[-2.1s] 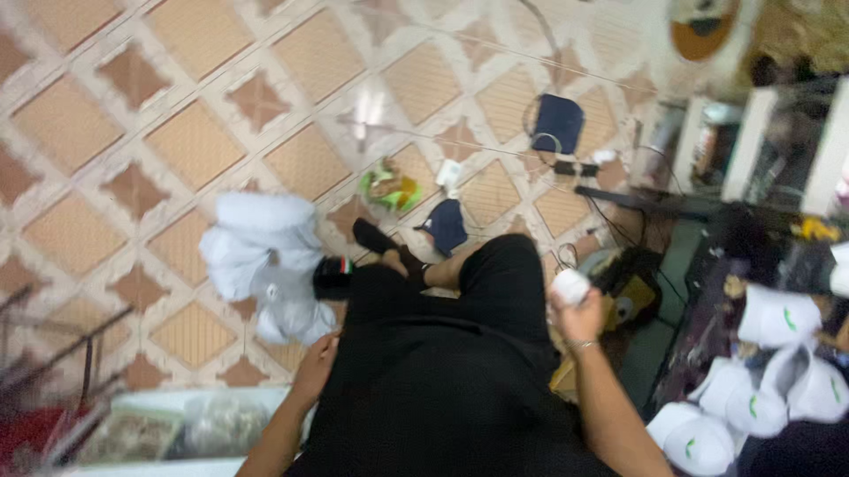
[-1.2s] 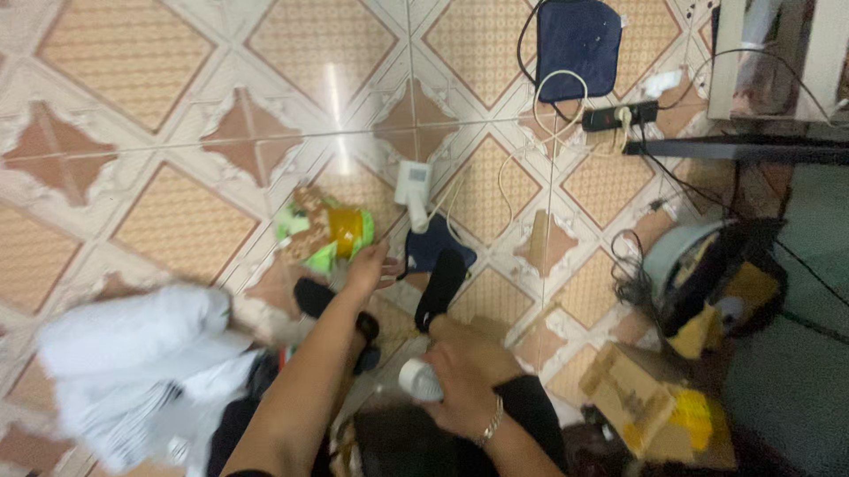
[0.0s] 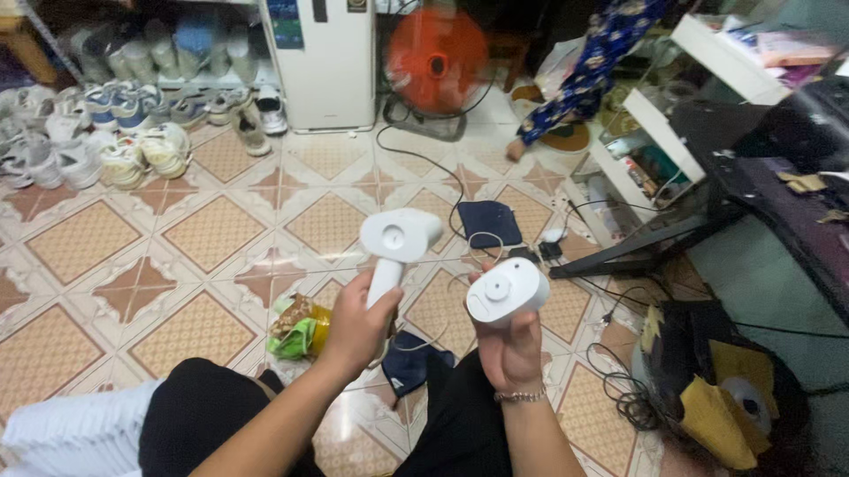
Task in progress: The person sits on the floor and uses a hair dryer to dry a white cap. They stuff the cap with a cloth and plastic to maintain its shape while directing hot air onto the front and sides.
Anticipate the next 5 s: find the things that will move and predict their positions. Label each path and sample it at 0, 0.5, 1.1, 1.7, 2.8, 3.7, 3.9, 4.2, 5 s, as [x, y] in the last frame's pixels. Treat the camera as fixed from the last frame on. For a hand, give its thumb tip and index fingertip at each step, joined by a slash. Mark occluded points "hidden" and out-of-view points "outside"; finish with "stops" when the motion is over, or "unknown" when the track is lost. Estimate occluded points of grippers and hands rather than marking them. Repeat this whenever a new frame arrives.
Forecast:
white handheld steamer (dryer): [399, 237] [382, 295] [380, 294] [387, 291] [371, 274] [398, 272] [414, 270] [434, 266] [483, 284]
small white water tank: [508, 291] [490, 284] [418, 293] [423, 295] [394, 280] [440, 287] [457, 282] [457, 310] [482, 347]
left hand: [402, 291]/[394, 274] [413, 340]/[403, 330] [419, 349]/[400, 329] [413, 353]/[394, 327] [386, 329]/[393, 304] [385, 317]/[405, 302] [409, 319]/[416, 304] [395, 328]/[396, 305] [197, 468]/outside
right hand: [529, 317]/[505, 266] [481, 305]/[491, 263] [414, 311]/[420, 271] [411, 318]/[422, 274] [395, 368]/[403, 306] [396, 372]/[405, 302] [403, 354]/[417, 297] [421, 332]/[429, 304] [455, 330]/[468, 313]

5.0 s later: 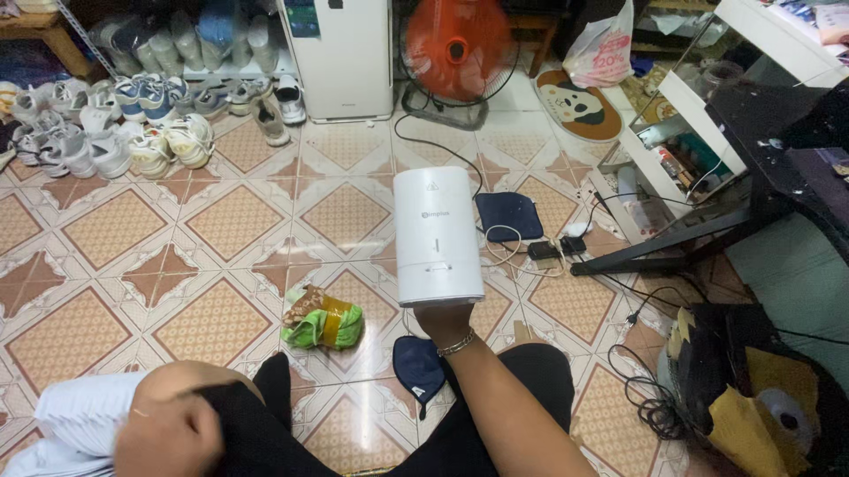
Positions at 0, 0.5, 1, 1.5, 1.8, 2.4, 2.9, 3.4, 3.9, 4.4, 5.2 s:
white handheld steamer (dryer): [436, 229] [383, 239] [389, 247] [373, 264] [336, 276] [315, 299] [316, 308] [335, 318] [335, 318] [343, 322] [315, 304]
small white water tank: [440, 285] [382, 289] [386, 303] [374, 323] [348, 327] [322, 348] [334, 359] [358, 361] [357, 362] [361, 365] [330, 353]
left hand: [200, 403]/[195, 418] [330, 308]/[361, 302] [386, 300]/[396, 304] [330, 292]/[376, 320] [345, 303]/[285, 255] [314, 287]/[308, 271] [311, 336]/[293, 289] [339, 367]/[316, 319] [341, 370]/[316, 319] [344, 373]/[319, 322] [315, 321]/[286, 286]
right hand: [417, 272]/[425, 254] [387, 281]/[417, 251] [378, 291]/[414, 265] [386, 284]/[403, 265] [386, 289]/[373, 269] [375, 301]/[349, 278] [376, 291]/[370, 282] [402, 294]/[407, 296] [409, 288]/[409, 298] [409, 278]/[411, 296] [370, 310]/[355, 282]

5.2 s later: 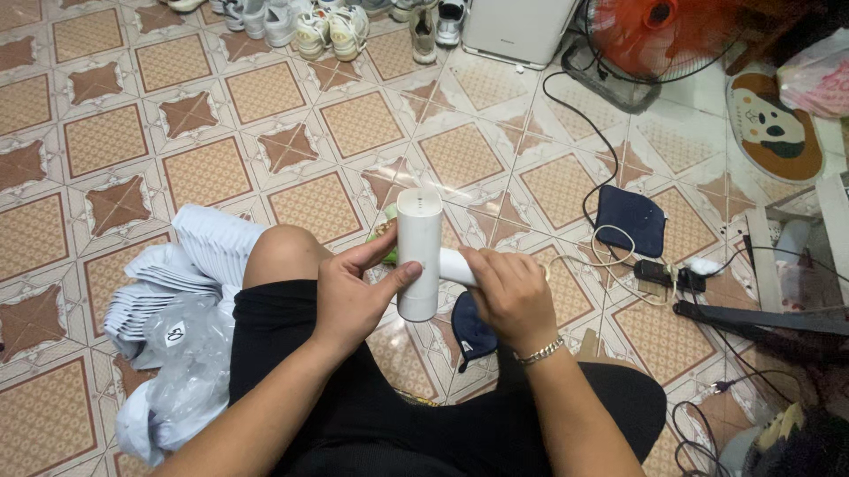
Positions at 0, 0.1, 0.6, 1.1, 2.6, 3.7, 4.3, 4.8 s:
white handheld steamer (dryer): [421, 252] [421, 248] [443, 219] [424, 193] [442, 209] [440, 204] [432, 216] [433, 217]
small white water tank: [418, 305] [418, 302] [414, 258] [391, 205] hidden [419, 185] [402, 182] [403, 183]
left hand: [418, 269]/[400, 223] [420, 272]/[400, 223] [438, 301]/[413, 273] [433, 244]/[439, 241] [444, 252]/[450, 250] [452, 245]/[452, 248] [441, 227]/[438, 222] [440, 228]/[433, 222]
right hand: [468, 279]/[466, 246] [471, 274]/[470, 243] [452, 273]/[479, 234] [457, 271]/[480, 231] [463, 220]/[478, 194] [449, 222]/[473, 185] [445, 228]/[478, 194] [449, 235]/[478, 194]

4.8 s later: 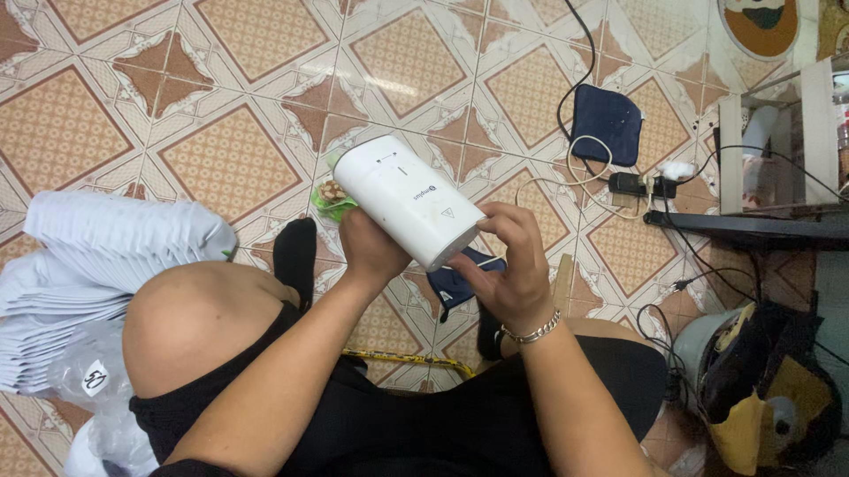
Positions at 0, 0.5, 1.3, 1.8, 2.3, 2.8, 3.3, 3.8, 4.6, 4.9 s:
white handheld steamer (dryer): [411, 204] [414, 215] [426, 221] [455, 171] [423, 146] [450, 153] [498, 164] [514, 156] [481, 111] [445, 142]
small white water tank: [367, 160] [367, 167] [373, 180] [403, 180] [382, 177] [428, 205] [485, 216] [508, 216] [447, 134] [433, 161]
left hand: [423, 219]/[413, 210] [427, 221]/[414, 203] [437, 226]/[417, 194] [452, 237]/[446, 207] [417, 210]/[418, 177] [444, 233]/[442, 200] [448, 226]/[461, 201] [457, 234]/[475, 208] [174, 291]/[145, 259] [206, 279]/[197, 256]
right hand: [442, 256]/[483, 217] [446, 262]/[491, 224] [450, 265]/[481, 237] [458, 226]/[474, 194] [436, 226]/[446, 183] [450, 235]/[466, 186] [458, 238]/[463, 218] [477, 231]/[483, 218] [493, 162]/[499, 127] [464, 159]/[462, 150]

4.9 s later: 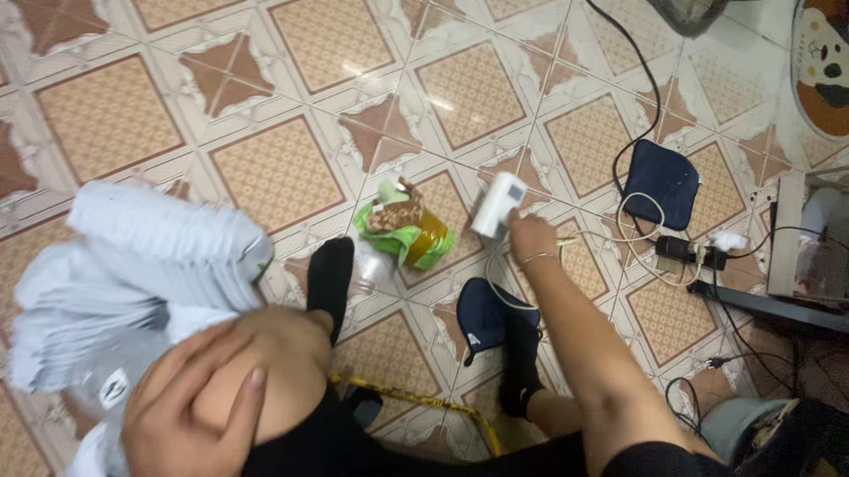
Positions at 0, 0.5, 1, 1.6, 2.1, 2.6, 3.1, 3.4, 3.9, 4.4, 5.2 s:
green cloth bundle with yellow tape: [403, 227] [403, 227] [403, 227] [412, 218] [498, 354] [517, 390] [509, 401] outside stops
white cap with green sprout logo: hidden [213, 311] [213, 311] [213, 311] [213, 311] [213, 311] [213, 310] [236, 370] outside outside outside
left hand: [256, 376]/[251, 346] [243, 406]/[226, 374] [223, 412]/[226, 385] [261, 367]/[248, 341] outside/[411, 457] [435, 441]/[447, 400] [207, 288]/[206, 268] [192, 347]/[176, 336] outside outside outside
right hand: [519, 228]/[517, 217] [493, 231]/[495, 232] [471, 216]/[479, 189] [421, 214]/[434, 191] [567, 308]/[569, 283] [539, 337]/[540, 320] [546, 321]/[533, 321] [563, 386]/[569, 334] outside outside outside

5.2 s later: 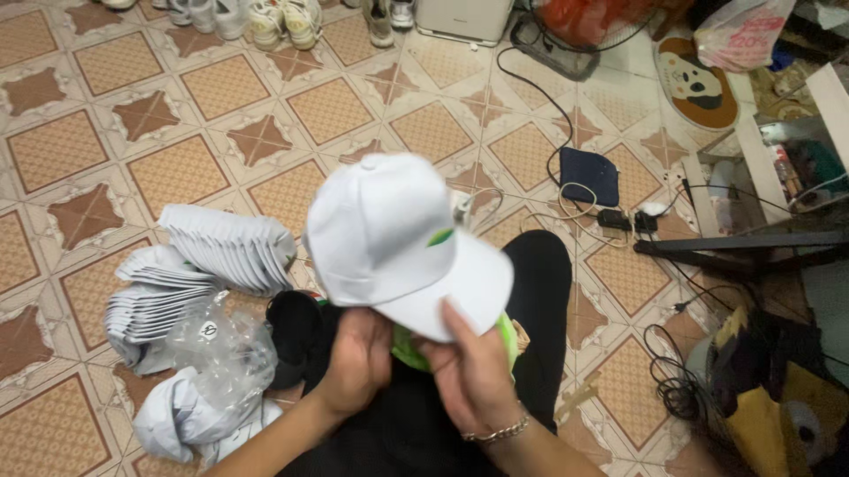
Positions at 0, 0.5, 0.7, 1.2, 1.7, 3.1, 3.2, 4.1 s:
green cloth bundle with yellow tape: [451, 344] [437, 339] [443, 346] [519, 407] hidden hidden hidden [465, 353]
white cap with green sprout logo: [401, 245] [327, 245] [340, 233] [457, 323] [469, 318] [468, 354] [468, 353] [476, 293]
left hand: [376, 323]/[384, 271] [237, 231]/[301, 206] [245, 213]/[313, 185] [402, 276]/[431, 281] [440, 281]/[385, 233] [456, 381]/[446, 271] [455, 376]/[445, 269] [435, 341]/[436, 274]
right hand: [452, 305]/[443, 280] [421, 380]/[433, 277] [422, 366]/[453, 282] [501, 334]/[493, 293] [528, 317]/[523, 284] [522, 332]/[507, 291] [524, 339]/[509, 295] [502, 355]/[493, 342]

